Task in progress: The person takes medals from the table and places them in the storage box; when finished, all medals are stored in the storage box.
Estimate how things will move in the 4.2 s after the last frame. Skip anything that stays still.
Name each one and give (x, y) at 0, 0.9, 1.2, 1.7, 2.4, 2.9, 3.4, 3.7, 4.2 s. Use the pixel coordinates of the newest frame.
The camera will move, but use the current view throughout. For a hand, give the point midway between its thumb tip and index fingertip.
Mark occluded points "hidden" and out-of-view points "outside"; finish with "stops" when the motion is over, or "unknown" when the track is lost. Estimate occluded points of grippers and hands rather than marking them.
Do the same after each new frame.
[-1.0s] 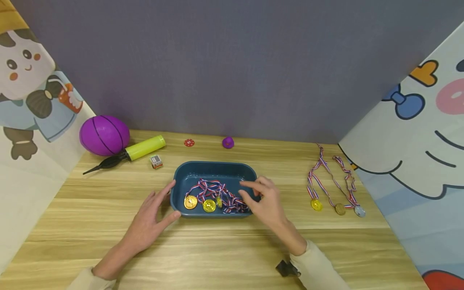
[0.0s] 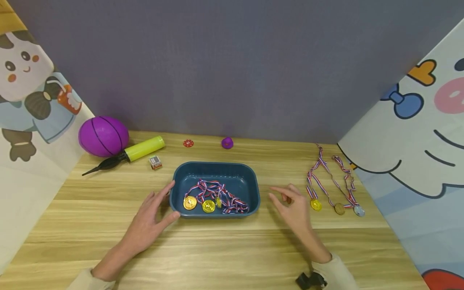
yellow-gold medal with striped ribbon: (315, 205) (315, 205) (316, 204) (317, 204) (306, 205) (302, 207) (301, 208) (303, 202) (309, 195)
right hand: (272, 194) (305, 193) (314, 194) (318, 201) (307, 206) (303, 208) (303, 210) (305, 205) (313, 196)

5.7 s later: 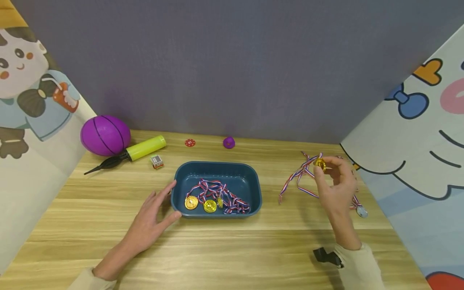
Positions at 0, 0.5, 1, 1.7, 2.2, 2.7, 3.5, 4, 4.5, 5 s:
yellow-gold medal with striped ribbon: (320, 164) (311, 168) (302, 167) (283, 149) (271, 137) (249, 158) (241, 182) (227, 195) (235, 194) (237, 196)
right hand: (324, 164) (312, 165) (303, 164) (284, 148) (272, 136) (248, 158) (239, 184) (226, 197) (233, 196) (235, 199)

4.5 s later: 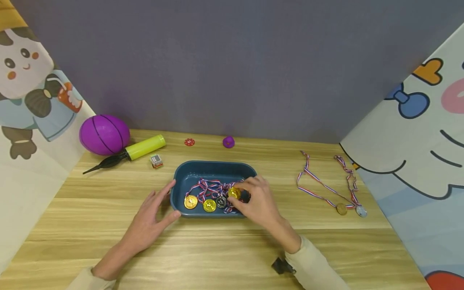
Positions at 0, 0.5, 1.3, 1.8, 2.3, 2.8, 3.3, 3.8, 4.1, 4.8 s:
yellow-gold medal with striped ribbon: (234, 193) (237, 196) (239, 206) stops
right hand: (233, 196) (235, 198) (245, 192) (257, 192) (273, 194) (289, 197) (309, 196) (330, 197) (340, 199) (350, 210)

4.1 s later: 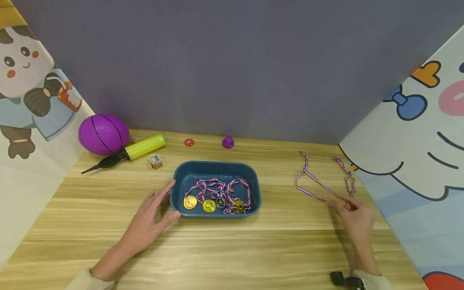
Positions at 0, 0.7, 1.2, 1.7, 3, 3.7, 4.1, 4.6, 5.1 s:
bronze medal with striped ribbon: hidden (340, 210) (325, 208) (323, 209) (317, 207) (323, 198) (327, 192) (323, 182) (317, 178)
right hand: (339, 199) (349, 210) (330, 208) (330, 209) (320, 211) (325, 202) (330, 195) (326, 185) (317, 178)

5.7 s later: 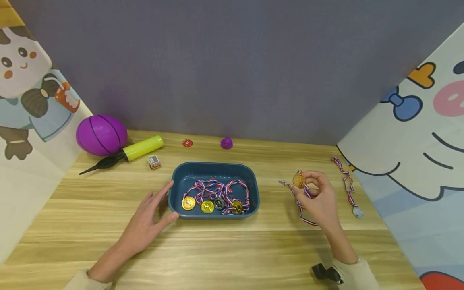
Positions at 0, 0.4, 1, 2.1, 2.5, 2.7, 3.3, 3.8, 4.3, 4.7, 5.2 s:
bronze medal with striped ribbon: (299, 180) (292, 182) (301, 167) (282, 142) (277, 125) (272, 113) (241, 126) (250, 108) (249, 102) (237, 133) (231, 162)
right hand: (300, 183) (296, 185) (304, 169) (284, 145) (277, 126) (270, 116) (241, 127) (249, 109) (248, 104) (237, 135) (231, 164)

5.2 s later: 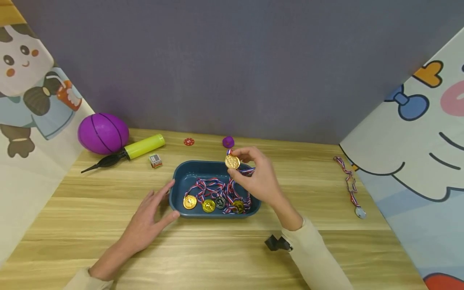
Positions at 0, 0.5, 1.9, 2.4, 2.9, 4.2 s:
bronze medal with striped ribbon: (232, 161) (239, 181) (247, 199) stops
right hand: (232, 163) (238, 183) (249, 199) (259, 190) (281, 192) (350, 202)

